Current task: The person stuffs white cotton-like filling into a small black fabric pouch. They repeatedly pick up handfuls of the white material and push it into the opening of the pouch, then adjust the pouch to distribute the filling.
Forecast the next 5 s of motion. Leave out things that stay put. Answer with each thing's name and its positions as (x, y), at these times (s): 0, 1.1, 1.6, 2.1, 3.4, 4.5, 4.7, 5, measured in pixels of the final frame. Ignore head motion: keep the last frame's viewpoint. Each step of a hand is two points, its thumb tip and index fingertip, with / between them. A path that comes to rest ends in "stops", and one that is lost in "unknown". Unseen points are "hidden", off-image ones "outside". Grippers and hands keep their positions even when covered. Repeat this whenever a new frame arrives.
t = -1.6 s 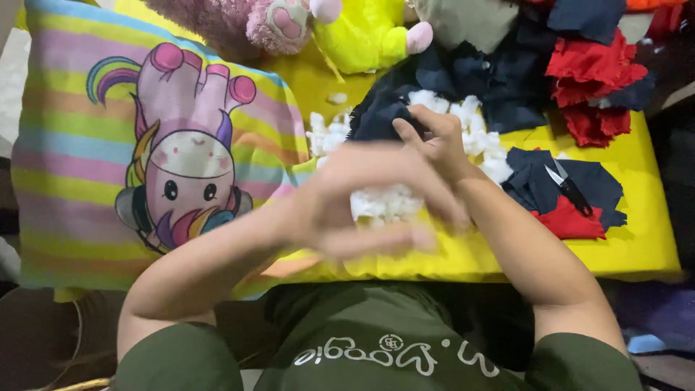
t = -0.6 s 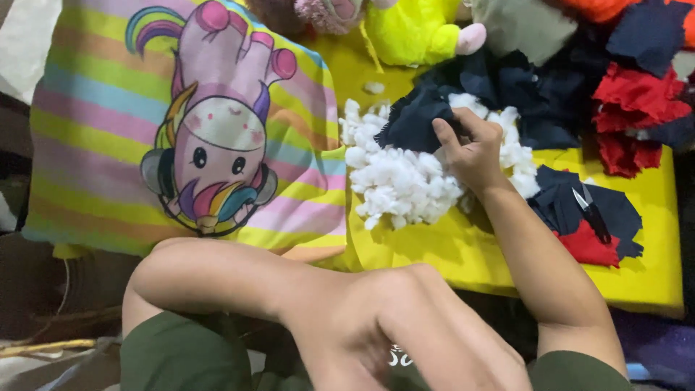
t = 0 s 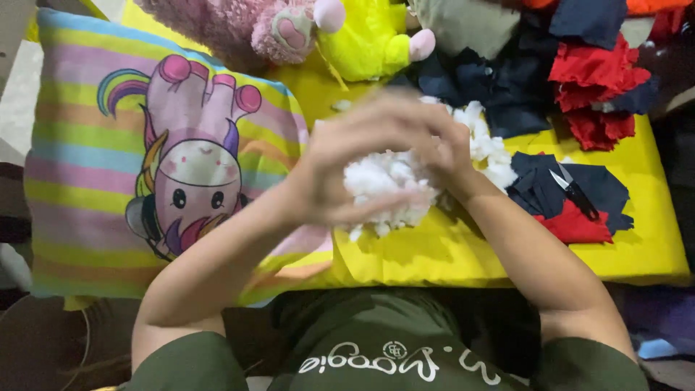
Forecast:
black thread snips: (573, 192) (573, 192) (573, 192) (573, 192) (573, 192) (635, 189) (658, 186) (649, 190)
left hand: (421, 188)/(438, 161) (403, 119)/(395, 105) (407, 124)/(395, 114) (397, 105)/(393, 112) (443, 136)/(450, 125) (547, 185)/(553, 169) (561, 194)/(573, 167) (552, 186)/(578, 173)
right hand: (414, 124)/(414, 111) (401, 126)/(402, 116) (400, 132)/(400, 114) (399, 133)/(406, 111) (559, 76)/(555, 58) (612, 183)/(631, 178) (639, 186)/(654, 183) (632, 188)/(649, 186)

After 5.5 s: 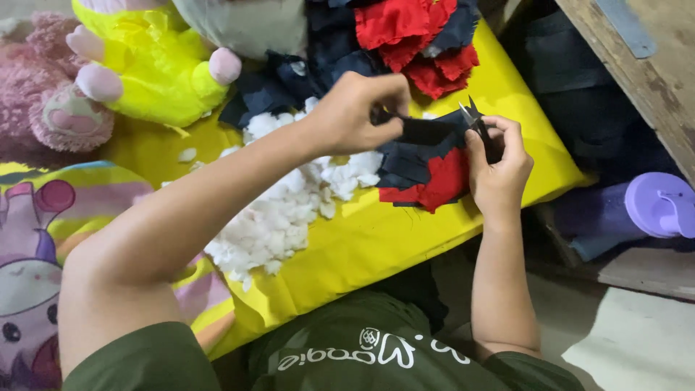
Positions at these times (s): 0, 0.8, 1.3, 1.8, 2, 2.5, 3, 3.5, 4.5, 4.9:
black fabric pouch: (421, 129) (195, 213) (196, 211) (201, 210) (206, 214) (173, 191) (178, 205) (178, 197) (166, 168) (189, 181)
black thread snips: (478, 128) (439, 145) stops
left hand: (395, 120)/(399, 114) (197, 173)/(201, 196) (231, 203)/(202, 169) (192, 178)/(225, 194) (213, 189)/(222, 180) (207, 177)/(189, 152) (209, 189)/(201, 169) (190, 183)/(207, 172) (179, 163)/(184, 144) (214, 177)/(208, 152)
right hand: (472, 130)/(484, 122) (295, 193)/(277, 154) (239, 159)/(231, 155) (253, 173)/(245, 157) (255, 164)/(252, 161) (236, 184)/(227, 180) (235, 187)/(236, 184) (237, 188)/(234, 184) (272, 207)/(244, 200) (232, 185)/(235, 179)

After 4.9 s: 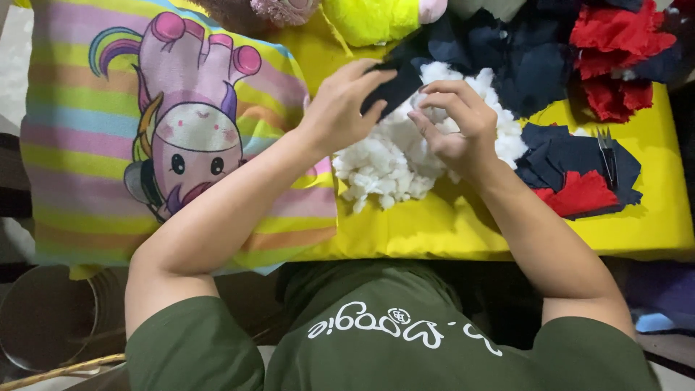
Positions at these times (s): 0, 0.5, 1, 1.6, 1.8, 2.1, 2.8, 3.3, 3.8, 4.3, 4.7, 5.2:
black fabric pouch: (393, 87) (408, 99) (404, 99) (406, 92) (405, 86) (410, 90) (401, 99) (416, 108) (437, 91) (417, 89) (419, 92) (411, 105)
tuft of white filling: (421, 103) (409, 115) (401, 114) (399, 113) (395, 110) hidden hidden hidden hidden hidden hidden hidden
left hand: (381, 99)/(393, 74) (405, 135)/(424, 94) (403, 138)/(421, 91) (402, 132)/(414, 93) (394, 126)/(409, 80) (389, 122)/(408, 75) (390, 125)/(412, 82) (409, 134)/(423, 86) (395, 117)/(413, 90) (401, 119)/(403, 58) (393, 121)/(402, 97) (397, 114)/(406, 113)
right hand: (410, 111)/(421, 106) (412, 112)/(416, 115) (404, 120)/(410, 115) (413, 106)/(408, 106) (416, 109)/(407, 104) (404, 123)/(401, 114) (400, 130)/(397, 102) (412, 117)/(417, 122) (419, 112)/(428, 87) (409, 120)/(420, 102) (408, 114)/(418, 107) (397, 132)/(409, 128)

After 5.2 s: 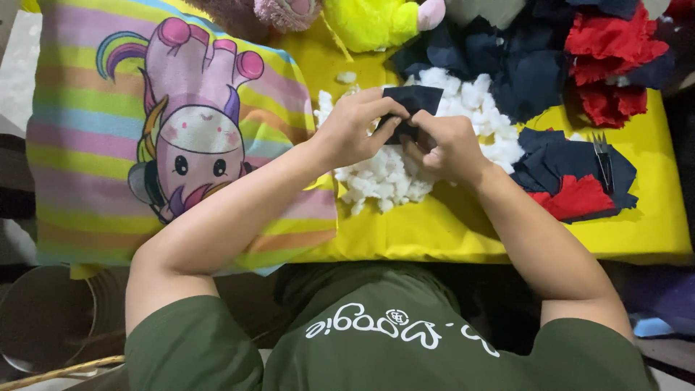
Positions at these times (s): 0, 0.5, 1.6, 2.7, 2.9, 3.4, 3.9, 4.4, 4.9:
black fabric pouch: (410, 109) (384, 61) (420, 94) (404, 75) (392, 59) (393, 72) (407, 91) stops
tuft of white filling: hidden hidden hidden (438, 79) (438, 79) (435, 77) (417, 98) stops
left hand: (398, 118)/(406, 116) (382, 89)/(386, 60) (395, 125)/(419, 104) (379, 100)/(404, 74) (376, 88)/(391, 56) (383, 97)/(394, 64) (397, 122)/(414, 91) (393, 119)/(411, 92) (389, 118)/(413, 91)
right hand: (397, 135)/(409, 131) (415, 120)/(422, 120) (421, 99)/(426, 112) (414, 113)/(419, 97) (439, 89)/(443, 67) (439, 89)/(440, 87) (421, 101)/(414, 104) (411, 106)/(413, 106) (422, 108)/(421, 103)

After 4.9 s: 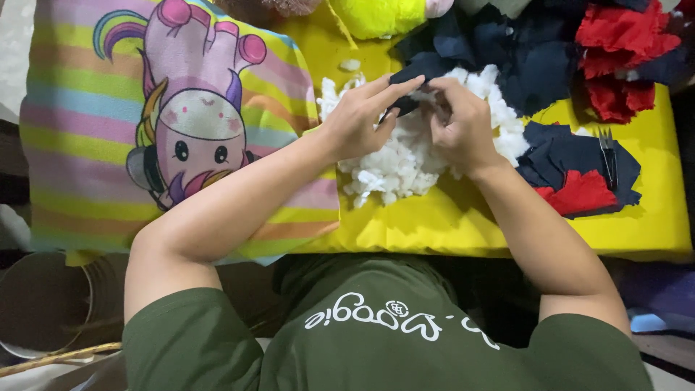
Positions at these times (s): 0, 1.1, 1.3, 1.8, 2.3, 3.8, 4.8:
left hand: (393, 109)/(419, 82) (394, 113)/(423, 90) (392, 109)/(422, 88) (389, 111)/(421, 85) (390, 111)/(415, 95) (388, 110)/(425, 79) (325, 77)/(345, 60)
right hand: (427, 100)/(426, 95) (408, 113)/(417, 111) (419, 106)/(427, 109) (426, 116)/(422, 108) (429, 102)/(422, 93) (421, 108)/(411, 108) (421, 105)/(430, 77)

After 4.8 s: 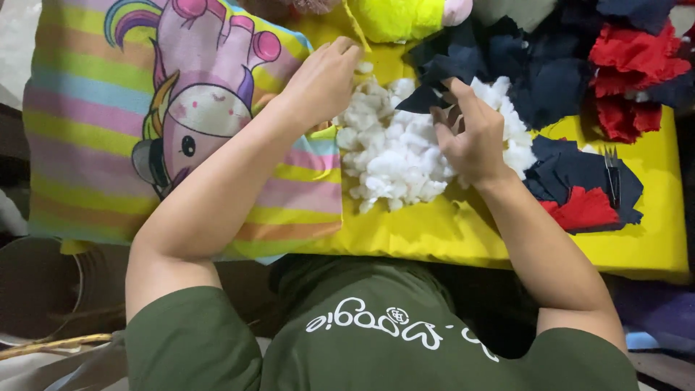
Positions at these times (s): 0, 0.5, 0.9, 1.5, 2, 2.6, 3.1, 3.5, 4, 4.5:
tuft of white filling: hidden hidden hidden (376, 100) (378, 106) (384, 76) (395, 71) (416, 113) (416, 105) (417, 103)
left hand: (337, 78)/(358, 62) (356, 96)/(397, 50) (373, 100)/(385, 91) (369, 99)/(378, 97) (361, 102)/(372, 104) (380, 78)/(393, 69) (392, 78)/(390, 72) (414, 98)/(415, 99) (412, 103)/(410, 97) (411, 108)/(418, 95)
right hand: (433, 112)/(444, 85) (427, 115)/(438, 89) (427, 116)/(437, 89) (428, 115)/(435, 90) (426, 115)/(432, 87) (426, 114)/(429, 86) (429, 115)/(430, 81) (427, 117)/(427, 89) (418, 122)/(423, 100) (430, 113)/(427, 107)

